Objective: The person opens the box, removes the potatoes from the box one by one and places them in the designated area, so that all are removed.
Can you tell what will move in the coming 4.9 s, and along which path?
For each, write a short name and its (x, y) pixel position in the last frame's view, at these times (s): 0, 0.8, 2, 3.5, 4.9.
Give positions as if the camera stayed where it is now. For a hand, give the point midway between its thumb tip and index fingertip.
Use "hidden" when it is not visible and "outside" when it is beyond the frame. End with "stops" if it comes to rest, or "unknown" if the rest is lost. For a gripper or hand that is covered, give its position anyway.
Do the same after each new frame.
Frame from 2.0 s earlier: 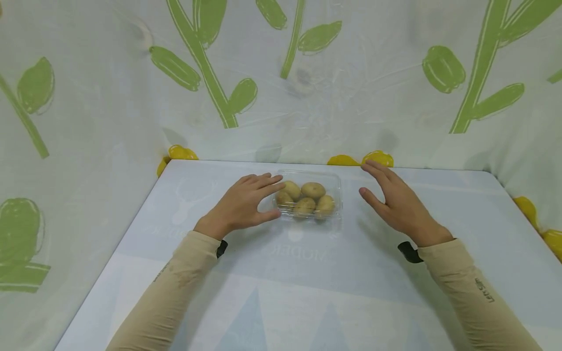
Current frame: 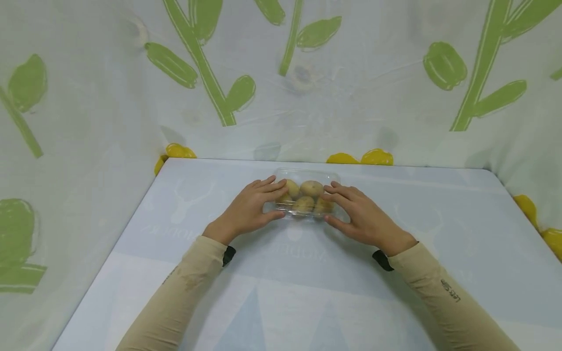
clear plastic clamshell box: (305, 195) (304, 195) (305, 194) (305, 191) (306, 184)
left hand: (284, 202) (285, 201) (284, 198) (278, 159) (277, 130)
right hand: (322, 210) (322, 211) (326, 205) (340, 164) (346, 134)

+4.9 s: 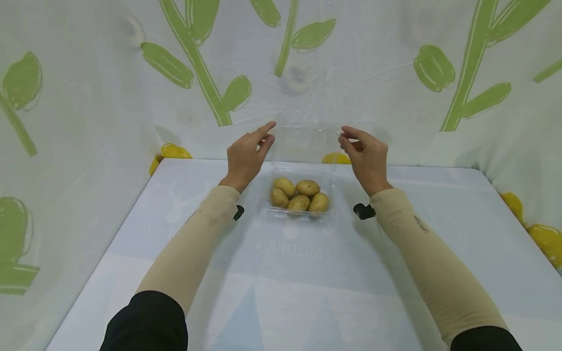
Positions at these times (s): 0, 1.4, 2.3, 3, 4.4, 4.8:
left hand: (273, 130) (272, 143) (271, 152) (263, 162) (276, 195) (276, 195)
right hand: (340, 133) (335, 151) (334, 161) (346, 153) (326, 161) (317, 166)

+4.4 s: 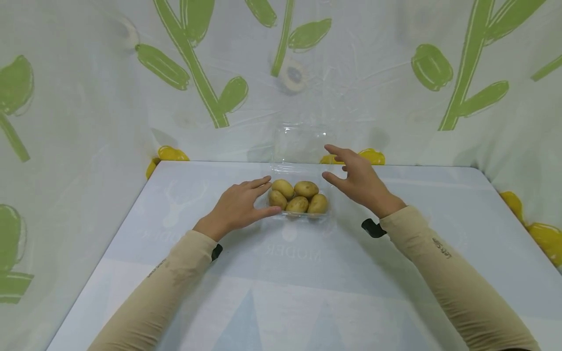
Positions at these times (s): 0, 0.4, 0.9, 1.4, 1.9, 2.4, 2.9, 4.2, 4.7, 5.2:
yellow potato: (306, 189) (306, 189) (306, 189) (306, 189) (304, 189) (302, 189) (302, 189) (301, 188) (301, 186) (316, 177)
right hand: (324, 162) (315, 167) (303, 179) (301, 184) (299, 188) (297, 189) (297, 189) (294, 189) (296, 188) (312, 180)

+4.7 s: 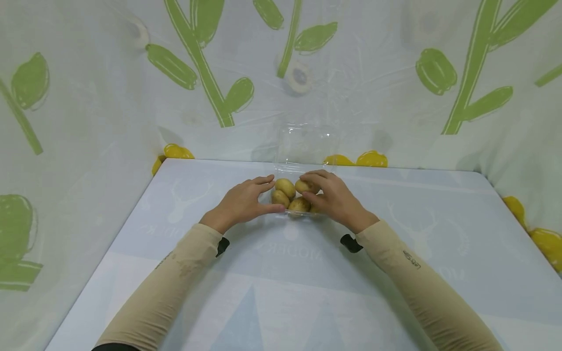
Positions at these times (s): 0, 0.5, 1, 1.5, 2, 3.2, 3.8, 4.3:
yellow potato: (305, 186) (319, 177) (340, 171) (356, 176) (363, 182) (365, 192) stops
right hand: (300, 188) (316, 180) (337, 174) (353, 179) (359, 185) (361, 192) stops

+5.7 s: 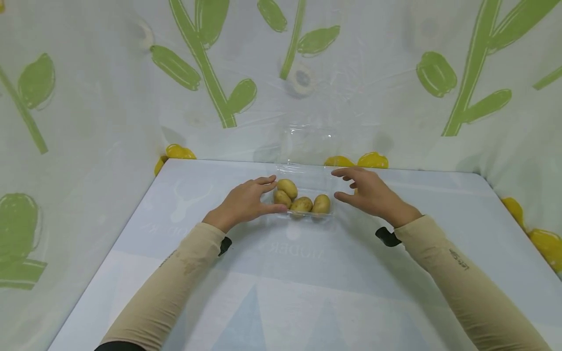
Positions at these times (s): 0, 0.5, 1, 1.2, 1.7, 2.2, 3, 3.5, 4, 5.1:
yellow potato: (321, 205) (321, 205) (321, 205) (321, 204) (320, 205) (319, 205) (320, 205) (320, 205) (321, 203) (338, 186)
right hand: (334, 186) (319, 194) (314, 205) (313, 207) (313, 210) (310, 209) (312, 211) (314, 210) (315, 208) (330, 190)

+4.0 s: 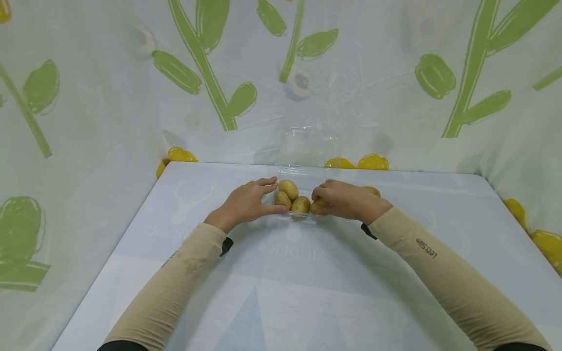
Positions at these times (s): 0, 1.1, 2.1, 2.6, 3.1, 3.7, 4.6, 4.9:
yellow potato: (321, 205) (338, 188) (367, 191) (380, 190) (389, 192) (395, 193) (399, 199) (400, 201)
right hand: (315, 209) (329, 192) (360, 193) (374, 192) (386, 192) (392, 191) (395, 196) (397, 199)

